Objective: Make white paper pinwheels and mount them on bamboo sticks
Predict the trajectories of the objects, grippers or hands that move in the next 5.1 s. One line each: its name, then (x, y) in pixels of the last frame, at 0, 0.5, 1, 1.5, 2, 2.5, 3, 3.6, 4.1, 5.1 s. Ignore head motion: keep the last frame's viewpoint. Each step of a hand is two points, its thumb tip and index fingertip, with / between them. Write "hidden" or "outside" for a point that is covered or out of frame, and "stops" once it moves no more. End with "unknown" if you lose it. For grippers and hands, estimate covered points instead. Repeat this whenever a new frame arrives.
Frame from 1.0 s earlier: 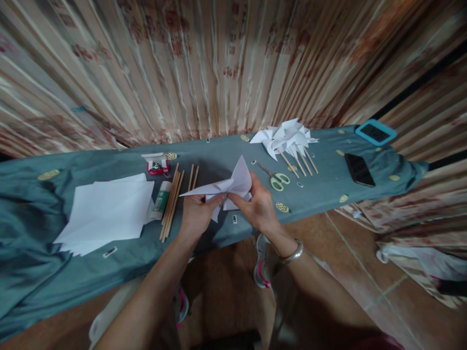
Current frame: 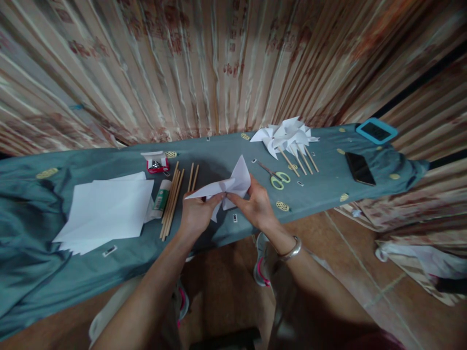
white paper pinwheel: (227, 190) (227, 191) (227, 190) (228, 192) (227, 192) (227, 195) (226, 197) (245, 180) (251, 184) (256, 213)
bamboo stick: (194, 183) (194, 183) (194, 183) (194, 183) (194, 183) (194, 183) (194, 183) (194, 183) (194, 183) (222, 187)
left hand: (224, 194)/(222, 192) (225, 194)/(223, 192) (226, 194)/(225, 189) (224, 195)/(223, 191) (227, 196)/(224, 191) (227, 200)/(226, 193) (228, 205)/(226, 195) (193, 182)/(194, 181) (196, 200)/(200, 194) (223, 196)/(221, 196)
right hand: (228, 194)/(233, 177) (227, 194)/(232, 181) (228, 194)/(233, 178) (228, 193)/(233, 180) (228, 195)/(232, 181) (228, 201)/(230, 181) (228, 203)/(230, 186) (246, 185)/(251, 172) (252, 188)/(255, 176) (260, 214)/(258, 189)

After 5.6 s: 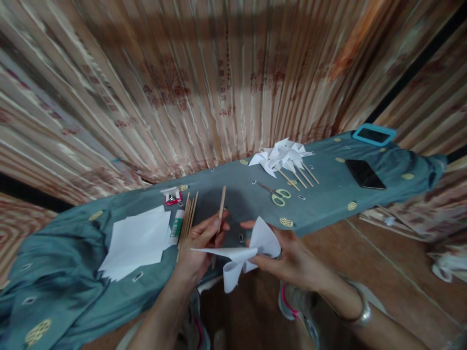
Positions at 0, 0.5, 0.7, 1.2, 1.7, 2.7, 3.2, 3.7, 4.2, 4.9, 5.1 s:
white paper pinwheel: (245, 254) (244, 247) (246, 245) (248, 238) (248, 243) (248, 242) (244, 243) (240, 242) (237, 245) (241, 236) (241, 238)
bamboo stick: (219, 226) (218, 228) (228, 230) (233, 230) (234, 232) (239, 233) (231, 232) (231, 230) (227, 233) (233, 226) (236, 227)
left hand: (225, 220)/(227, 215) (227, 219)/(228, 214) (237, 229)/(236, 224) (238, 230)/(242, 227) (241, 235)/(240, 231) (240, 239)/(239, 235) (237, 227)/(235, 233) (237, 222)/(234, 232) (236, 221)/(232, 235) (239, 224)/(242, 225) (241, 228)/(245, 226)
right hand: (250, 256)/(242, 226) (257, 243)/(247, 223) (259, 239)/(249, 222) (262, 232)/(256, 211) (265, 239)/(258, 214) (265, 241)/(256, 217) (257, 240)/(252, 217) (252, 240)/(246, 220) (253, 240)/(245, 219) (252, 232)/(246, 215) (254, 232)/(247, 213)

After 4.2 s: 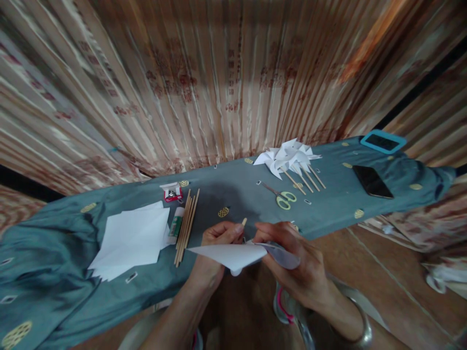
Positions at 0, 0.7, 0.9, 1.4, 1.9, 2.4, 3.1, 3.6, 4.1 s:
white paper pinwheel: (247, 254) (251, 243) (252, 246) (254, 251) (255, 250) (254, 252) (254, 252) (251, 253) (247, 251)
bamboo stick: (236, 238) (241, 231) (245, 232) (247, 238) (248, 237) (247, 238) (247, 238) (239, 237) (229, 242)
left hand: (244, 226)/(238, 240) (247, 229)/(250, 229) (249, 233)/(253, 231) (250, 238)/(251, 235) (248, 239)/(251, 238) (248, 240)/(249, 235) (250, 242)/(249, 238) (250, 232)/(245, 233) (239, 224)/(238, 221)
right hand: (264, 248)/(260, 226) (263, 239)/(259, 220) (265, 240)/(261, 219) (273, 247)/(268, 223) (274, 246)/(267, 222) (273, 251)/(266, 225) (272, 254)/(266, 226) (266, 251)/(261, 225) (262, 247)/(257, 224)

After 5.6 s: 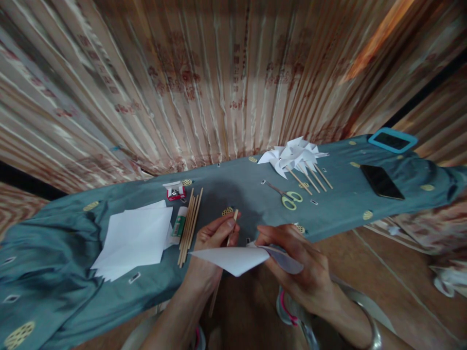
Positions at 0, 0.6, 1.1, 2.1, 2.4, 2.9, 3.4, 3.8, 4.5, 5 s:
white paper pinwheel: (251, 257) (257, 257) (258, 257) (257, 260) (257, 260) (257, 260) (248, 237) (241, 233) (234, 229) (234, 228)
bamboo stick: (227, 246) (248, 240) (253, 240) (254, 241) (254, 241) (253, 242) (227, 240) (222, 238) (217, 233) (217, 237)
left hand: (241, 221)/(239, 215) (256, 235)/(257, 231) (256, 240)/(259, 236) (257, 241)/(260, 237) (259, 243)/(260, 238) (257, 244)/(259, 239) (247, 237)/(250, 243) (241, 233)/(242, 236) (229, 232)/(232, 232) (230, 235)/(235, 238)
right hand: (268, 252)/(262, 231) (274, 250)/(271, 225) (277, 256)/(272, 227) (277, 258)/(268, 230) (276, 258)/(268, 232) (273, 257)/(267, 232) (251, 239)/(251, 224) (242, 235)/(243, 231) (233, 233)/(234, 230) (233, 233)/(235, 229)

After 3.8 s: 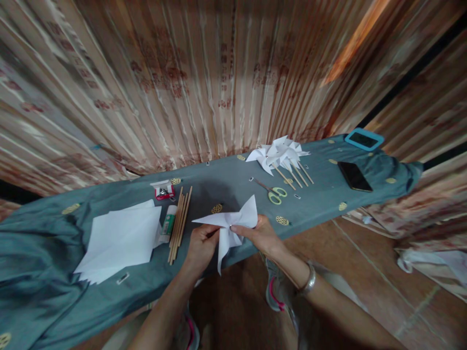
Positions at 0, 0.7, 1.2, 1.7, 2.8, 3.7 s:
white paper pinwheel: (229, 227) (223, 225) (223, 224) (222, 222) (223, 216) (225, 218)
left hand: (229, 228)/(231, 231) (218, 228)/(221, 228) (219, 230)/(224, 234) (212, 222)/(218, 235) (224, 228)/(222, 227) (222, 228)/(224, 228)
right hand: (230, 230)/(232, 226) (222, 228)/(224, 225) (222, 228)/(224, 225) (223, 226)/(223, 221) (224, 222)/(225, 217) (226, 222)/(227, 217)

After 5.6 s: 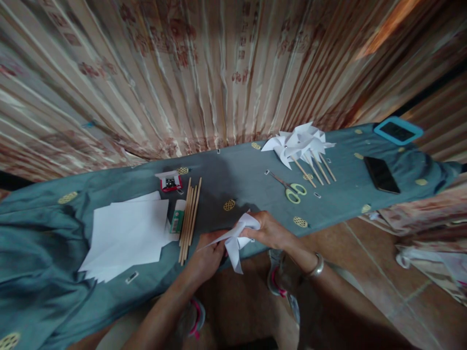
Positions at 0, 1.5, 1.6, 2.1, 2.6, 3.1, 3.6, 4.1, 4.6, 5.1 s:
left hand: (229, 237)/(236, 252) (228, 242)/(229, 256) (228, 241)/(229, 256) (225, 240)/(229, 256) (224, 238)/(229, 252) (225, 239)/(227, 256) unknown
right hand: (236, 234)/(243, 239) (237, 235)/(249, 238) (236, 234)/(250, 238) (232, 233)/(231, 234) (232, 233)/(232, 233) (235, 233)/(229, 232) (234, 233)/(229, 230) (233, 240)/(242, 244) (234, 239)/(234, 243) (232, 235)/(239, 242)

